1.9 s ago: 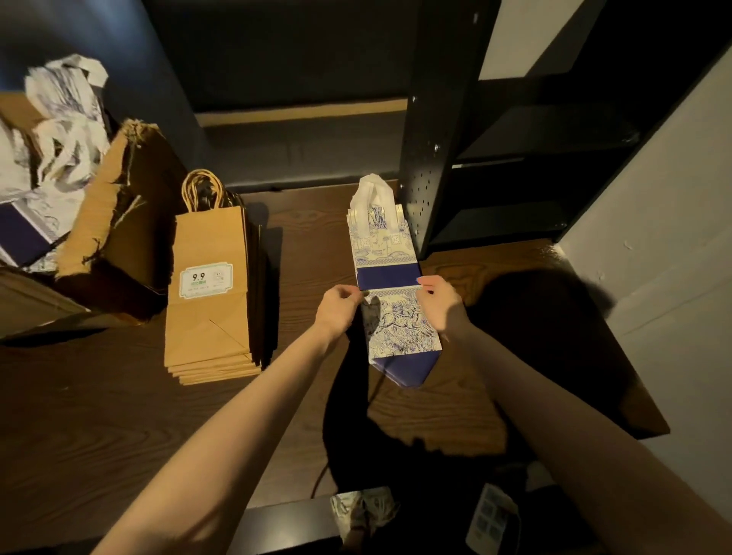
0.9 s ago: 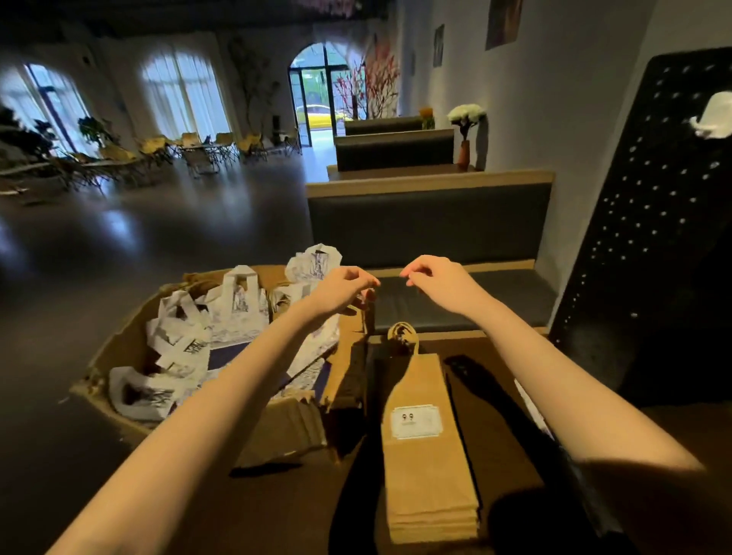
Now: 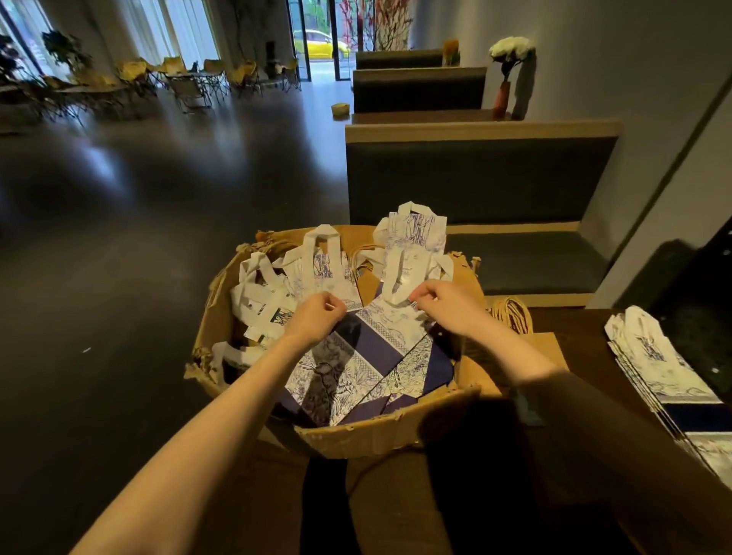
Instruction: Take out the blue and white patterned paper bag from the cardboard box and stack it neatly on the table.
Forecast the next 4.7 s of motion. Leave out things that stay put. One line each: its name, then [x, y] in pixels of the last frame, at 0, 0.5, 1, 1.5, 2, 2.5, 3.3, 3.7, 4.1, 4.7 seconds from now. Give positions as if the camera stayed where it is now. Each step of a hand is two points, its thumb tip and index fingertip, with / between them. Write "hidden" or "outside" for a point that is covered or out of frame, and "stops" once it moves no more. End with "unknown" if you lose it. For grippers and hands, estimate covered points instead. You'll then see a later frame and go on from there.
blue and white patterned bag stack: [366, 343] [377, 348] [355, 287] [338, 322] [340, 321] [328, 269] [339, 246] [340, 265] [340, 231] [316, 240]
blue and white patterned bag: [406, 372] [406, 372] [406, 372] [406, 372] [401, 338] [404, 324] hidden hidden hidden hidden
left hand: [345, 306]/[343, 310] [372, 338]/[350, 331] [337, 279]/[336, 268] [324, 323]/[306, 316] [324, 320]/[316, 319] [309, 280]/[306, 265] [319, 264]/[293, 245] [336, 262]/[292, 222] [324, 238]/[288, 197] [299, 258]/[291, 238]
right hand: [416, 296]/[407, 300] [419, 296]/[407, 297] [423, 272]/[406, 269] [405, 301]/[398, 300] [384, 338]/[390, 323] [401, 286]/[397, 280] [370, 250]/[382, 205] [378, 273]/[386, 222] [377, 233]/[380, 192] [366, 252]/[362, 241]

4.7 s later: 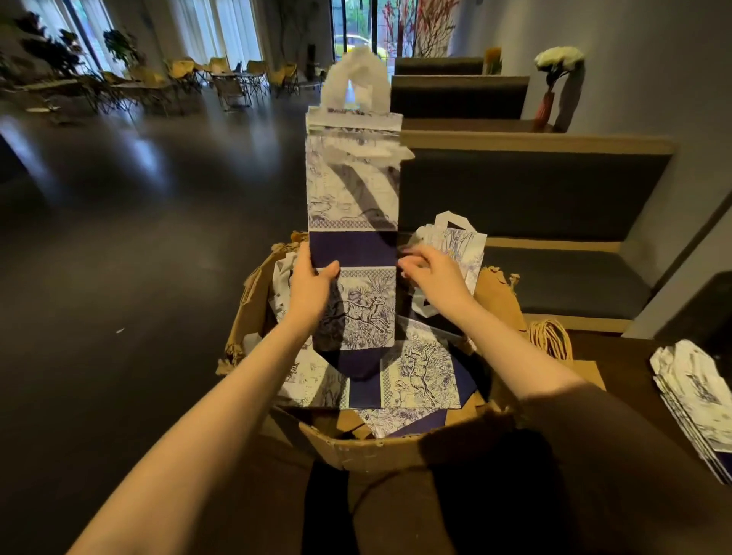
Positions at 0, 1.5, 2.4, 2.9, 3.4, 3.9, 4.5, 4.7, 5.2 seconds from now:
blue and white patterned bag stack: [353, 246] [310, 270] [360, 253] [382, 256] [350, 259] [340, 267] [343, 271] [348, 274] [339, 268]
blue and white patterned bag: [377, 383] [396, 324] [424, 246] hidden hidden hidden hidden hidden hidden
blue and white patterned bag bunch: [452, 275] [452, 275] [452, 275] [452, 275] [433, 338] [430, 338] [443, 324] [439, 324] [441, 289]
left hand: [334, 262]/[327, 242] [295, 284]/[283, 269] [356, 257]/[368, 249] [361, 254]/[354, 243] [334, 270]/[321, 255] [321, 280]/[317, 263] [325, 282]/[321, 267] [328, 281]/[323, 264] [320, 276]/[314, 260]
right hand: [403, 261]/[399, 249] [398, 317]/[400, 307] [436, 241]/[458, 217] [407, 253]/[419, 220] [458, 304]/[449, 274] [453, 289]/[455, 282] [481, 250]/[509, 239] [475, 245]/[471, 247] [464, 248]/[465, 231]

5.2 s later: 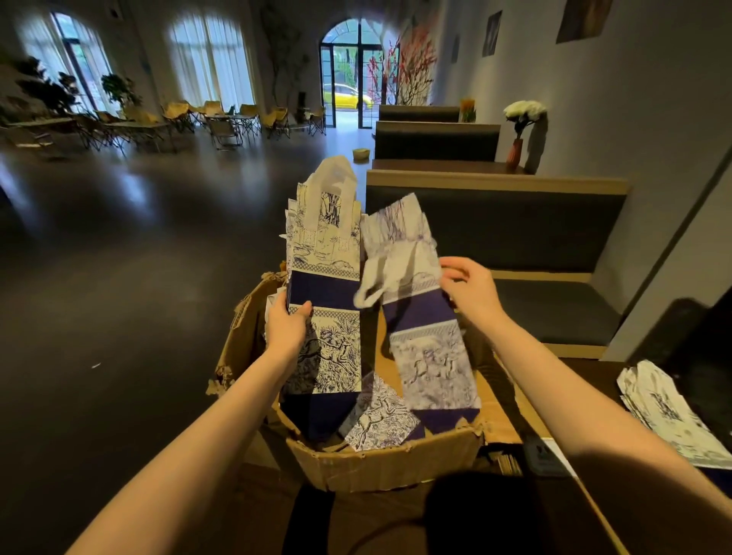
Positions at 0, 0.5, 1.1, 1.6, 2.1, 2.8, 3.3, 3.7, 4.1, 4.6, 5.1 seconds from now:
blue and white patterned bag stack: [325, 294] [326, 274] [374, 293] [370, 296] [371, 304] [387, 298] [387, 295] [393, 299] [414, 283] [433, 273] [381, 274]
blue and white patterned bag bunch: [417, 311] [384, 285] hidden hidden hidden hidden hidden hidden hidden hidden hidden
blue and white patterned bag: [372, 418] [372, 418] [372, 418] [372, 418] [372, 418] [372, 418] [328, 381] [334, 370] [348, 338] [357, 279] hidden
left hand: [308, 301]/[302, 286] [324, 289]/[333, 291] [347, 292]/[346, 285] [345, 285]/[342, 272] [343, 295]/[345, 283] [337, 291]/[354, 301] [307, 352]/[296, 358] [315, 355]/[315, 355] [325, 325]/[328, 323] [324, 243]/[333, 247] [342, 248]/[331, 233]
right hand: [437, 274]/[438, 260] [423, 263]/[423, 251] [401, 258]/[416, 222] [417, 209]/[429, 199] [436, 214]/[444, 190] [401, 302]/[405, 287] [400, 298]/[406, 284] [406, 301]/[410, 289] [430, 280]/[431, 273] [440, 268]/[451, 251] [407, 253]/[408, 247]

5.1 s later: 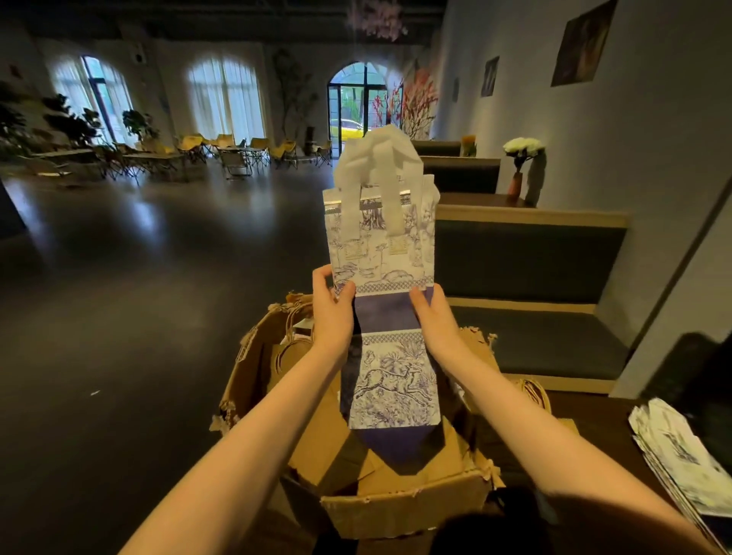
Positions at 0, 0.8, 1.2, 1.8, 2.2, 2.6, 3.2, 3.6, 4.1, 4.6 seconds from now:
blue and white patterned bag stack: [385, 309] [374, 302] [381, 314] [407, 288] [459, 295] [575, 310] [719, 380] [722, 473] [699, 524] [684, 524]
left hand: [348, 283]/[337, 269] [371, 294]/[325, 257] [372, 344]/[347, 312] [377, 295]/[378, 284] [445, 312]/[438, 307] [613, 339]/[579, 322] outside outside outside/[719, 532] outside/[677, 525]
right hand: [412, 289]/[412, 283] [389, 300]/[418, 263] [408, 350]/[423, 316] [434, 298]/[432, 282] [506, 303]/[496, 290] [670, 328]/[644, 316] outside outside outside outside

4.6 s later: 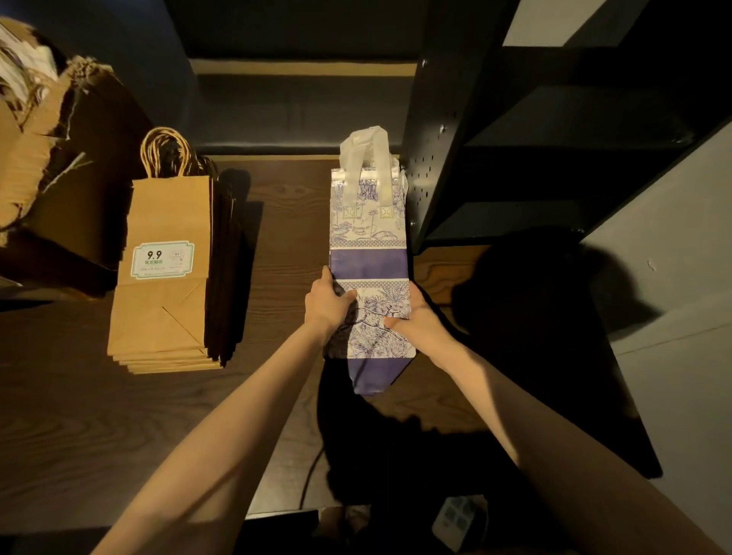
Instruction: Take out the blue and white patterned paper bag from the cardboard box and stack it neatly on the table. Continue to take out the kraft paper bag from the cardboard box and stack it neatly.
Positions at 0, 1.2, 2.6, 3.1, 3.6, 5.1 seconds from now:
blue and white patterned bag stack: [369, 269] [353, 239] stops
left hand: [355, 290]/[327, 269] [233, 133]/[246, 145] outside outside outside outside
right hand: [382, 321]/[406, 284] [317, 137]/[292, 143] outside outside/[28, 118] outside outside

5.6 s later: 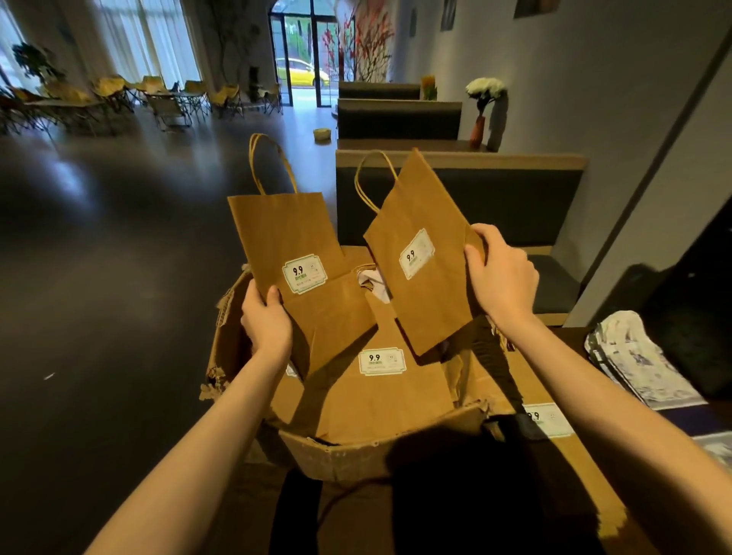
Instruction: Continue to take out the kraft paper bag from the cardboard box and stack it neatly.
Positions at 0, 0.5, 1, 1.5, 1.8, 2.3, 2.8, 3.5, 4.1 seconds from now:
kraft paper bag with label: [300, 275] [280, 257] hidden hidden hidden hidden hidden hidden hidden
kraft paper bag with label: [426, 254] [384, 250] [342, 283] [309, 284] [303, 285] [302, 284] [297, 264] [300, 222] hidden
kraft paper bag with label: [383, 372] [383, 372] [383, 372] [383, 372] [381, 354] [371, 347] [402, 279] [364, 282] [359, 295]
left hand: [268, 282]/[264, 269] [287, 281]/[287, 267] [301, 284]/[287, 268] [275, 295]/[261, 274] [272, 295]/[255, 275] [270, 293]/[255, 275] [270, 271]/[254, 257] [298, 246]/[317, 244] [313, 314]/[312, 301]
right hand: [471, 237]/[477, 217] [449, 262]/[452, 251] [402, 293]/[413, 265] [423, 328]/[422, 319] [412, 341]/[432, 333] [419, 347]/[421, 344] [456, 252]/[462, 239] [439, 266]/[439, 263] [408, 303]/[414, 292]

